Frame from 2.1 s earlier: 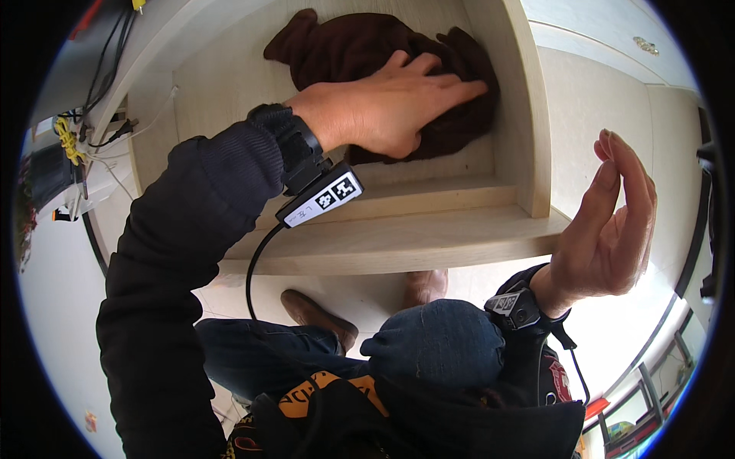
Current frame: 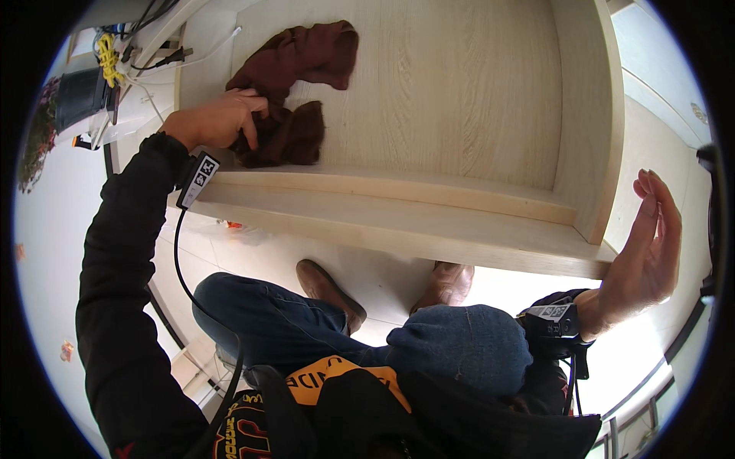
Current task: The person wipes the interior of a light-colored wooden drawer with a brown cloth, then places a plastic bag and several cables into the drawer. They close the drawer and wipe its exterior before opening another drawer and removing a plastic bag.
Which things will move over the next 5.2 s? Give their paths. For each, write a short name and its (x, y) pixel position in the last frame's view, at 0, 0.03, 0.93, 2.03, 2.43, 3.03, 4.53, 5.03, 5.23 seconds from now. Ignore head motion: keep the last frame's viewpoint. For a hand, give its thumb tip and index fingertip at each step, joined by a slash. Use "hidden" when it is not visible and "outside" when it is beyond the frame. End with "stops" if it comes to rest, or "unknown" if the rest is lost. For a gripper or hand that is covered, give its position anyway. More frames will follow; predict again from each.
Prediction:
brown cloth: (287, 86) (282, 87) (227, 134) (271, 62) (268, 91) (277, 82) (296, 42) (404, 39) (392, 39)
white cable: (178, 67) (178, 67) (185, 80) (192, 81) (193, 83) (191, 81) (185, 76) stops
left hand: (228, 140)/(250, 149) (227, 142)/(247, 149) (176, 147)/(178, 133) (175, 153)/(175, 135) (174, 155)/(173, 136) stops
right hand: (648, 196)/(650, 175) (648, 195)/(650, 175) (279, 101)/(243, 120) (276, 63)/(278, 38) (257, 101)/(254, 92) (270, 84)/(260, 70) (287, 34)/(289, 16) outside outside

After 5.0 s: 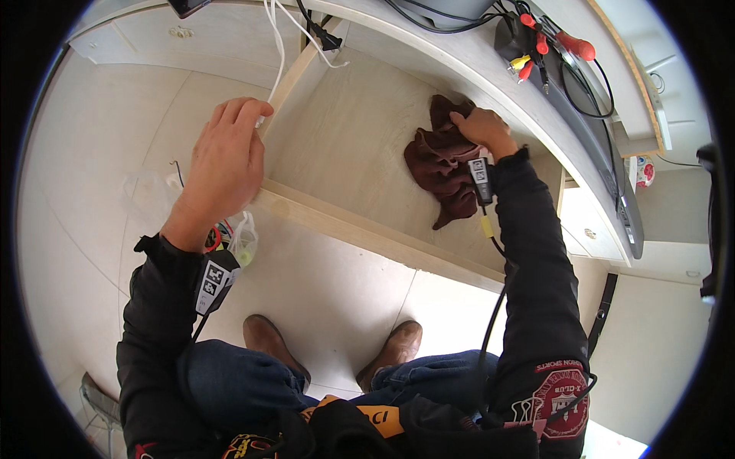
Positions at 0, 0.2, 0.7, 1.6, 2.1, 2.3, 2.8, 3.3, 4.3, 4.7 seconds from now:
brown cloth: (444, 161) (445, 159) (444, 163) (603, 288) (492, 196) (465, 198) (435, 196) (522, 158) (407, 147) (354, 175)
white cable: (281, 55) (280, 57) (282, 57) (280, 66) (279, 65) (280, 64) (282, 70) stops
right hand: (454, 112)/(472, 120) (456, 118)/(478, 109) (448, 186)/(450, 126) (612, 288)/(627, 268) (519, 207)/(525, 170) (490, 215)/(505, 162) (450, 210)/(457, 176) (552, 164)/(564, 122) (438, 165)/(427, 87) (399, 182)/(355, 166)

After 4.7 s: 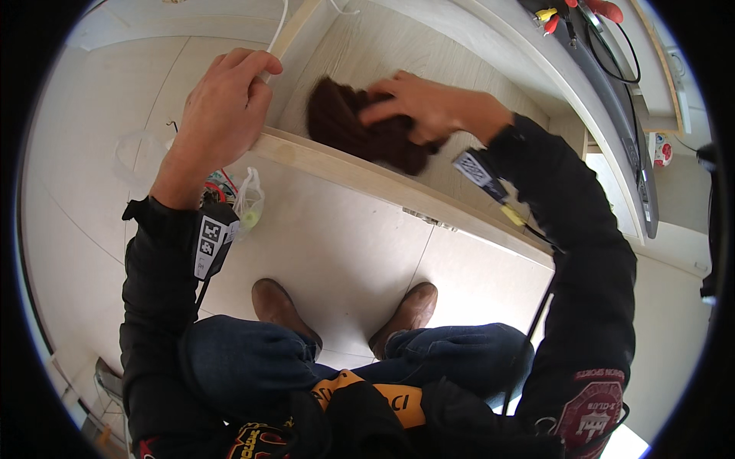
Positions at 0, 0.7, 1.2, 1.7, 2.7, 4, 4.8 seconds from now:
brown cloth: (367, 126) (347, 114) (474, 148) (436, 115) (476, 185) (371, 122) (450, 133)
white cable: (284, 14) (284, 16) (282, 22) (286, 16) (284, 15) (285, 3) outside
left hand: (251, 79)/(270, 68) (251, 77)/(269, 65) (249, 81)/(269, 66) (242, 79)/(262, 65) (242, 79)/(263, 65) (247, 80)/(261, 46) (252, 84)/(271, 48)
right hand: (416, 134)/(368, 117) (392, 142)/(356, 116) (536, 158)/(523, 150) (450, 147)/(425, 103) (491, 203)/(470, 163) (424, 161)/(364, 143) (477, 153)/(443, 151)

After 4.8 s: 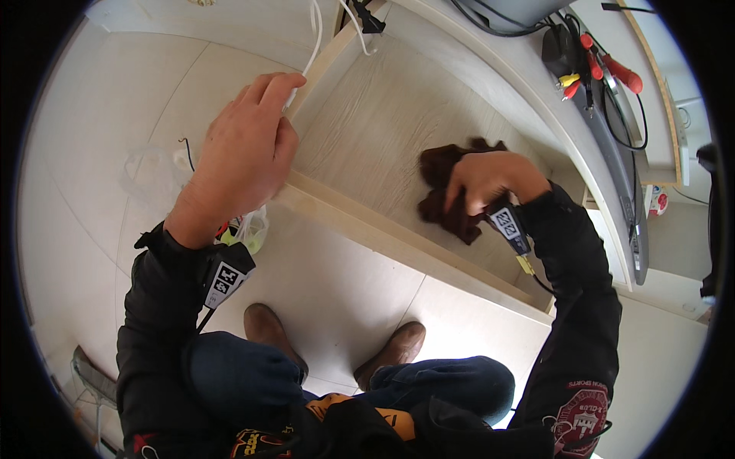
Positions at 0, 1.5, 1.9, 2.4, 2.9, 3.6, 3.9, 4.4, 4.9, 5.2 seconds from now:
brown cloth: (457, 186) (529, 175) (527, 206) (515, 237) (256, 185) (526, 311) (481, 278) (478, 286) (368, 241) (281, 194)
white cable: (318, 29) (317, 27) (308, 28) (301, 49) (313, 30) outside stops
left hand: (275, 121)/(298, 84) (271, 123)/(294, 86) (271, 120)/(293, 86) (269, 112)/(295, 77) (232, 87)/(255, 81) (231, 113)/(254, 89) (230, 111)/(256, 88) (225, 111)/(252, 89) (248, 112)/(274, 93) (249, 117)/(281, 103)
right hand: (481, 209)/(449, 201) (524, 186)/(538, 185) (544, 208)/(541, 180) (533, 241)/(522, 206) (295, 230)/(266, 185) (529, 333)/(533, 309) (479, 311)/(479, 288) (482, 316)/(479, 296) (397, 262)/(389, 244) (316, 219)/(318, 205)

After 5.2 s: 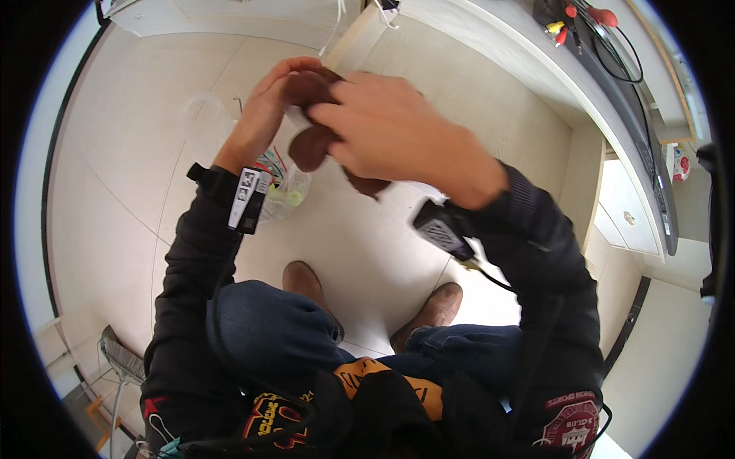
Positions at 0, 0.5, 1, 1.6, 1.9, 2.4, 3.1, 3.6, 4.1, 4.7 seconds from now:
brown cloth: (322, 126) (349, 137) (420, 173) (474, 196) (570, 259) (345, 134) (499, 210) (592, 248) (534, 122) (513, 178)
left hand: (293, 73)/(319, 65) (290, 69)/(318, 65) (287, 76)/(318, 68) (279, 79)/(302, 69) (285, 89)/(302, 73) (270, 72)/(310, 68) (277, 84)/(294, 68) (274, 86)/(293, 71) (270, 86)/(290, 71) (281, 91)/(308, 72)
right hand: (352, 145)/(353, 136) (361, 152)/(347, 130) (431, 182)/(404, 150) (472, 229)/(463, 190) (571, 284)/(576, 260) (350, 161)/(347, 146) (512, 236)/(504, 217) (612, 258)/(609, 239) (557, 134)/(557, 114) (530, 181)/(526, 166)

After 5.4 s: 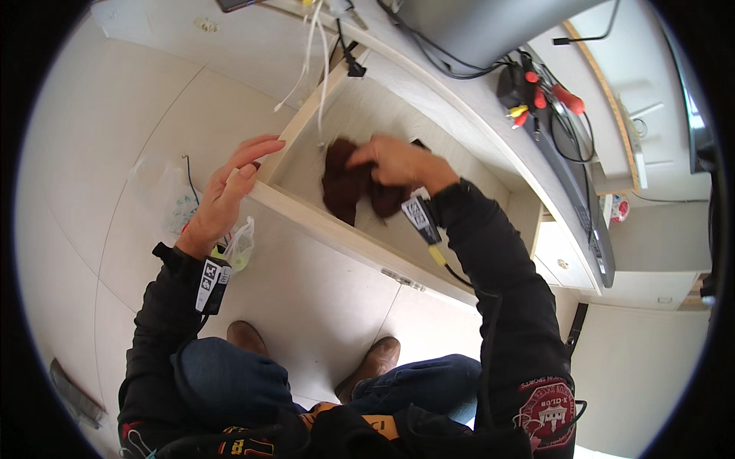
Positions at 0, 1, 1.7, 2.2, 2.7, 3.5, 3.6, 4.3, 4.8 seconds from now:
brown cloth: (358, 180) (512, 336) (523, 335) (510, 323) stops
clear plastic bag of colorful items: (230, 244) (230, 244) (219, 238) (174, 240) hidden (504, 241) (493, 251) (473, 210) (493, 217)
left hand: (249, 166)/(280, 148) (140, 219)/(114, 182) (230, 259)/(231, 211) (140, 228)/(139, 226) unknown
right hand: (379, 172)/(355, 164) (530, 335)/(536, 326) (543, 346)/(547, 332) (525, 332)/(531, 319) (520, 332)/(528, 318) (515, 343)/(522, 325) (514, 343)/(521, 325) (511, 343)/(519, 327) (513, 336)/(519, 325)

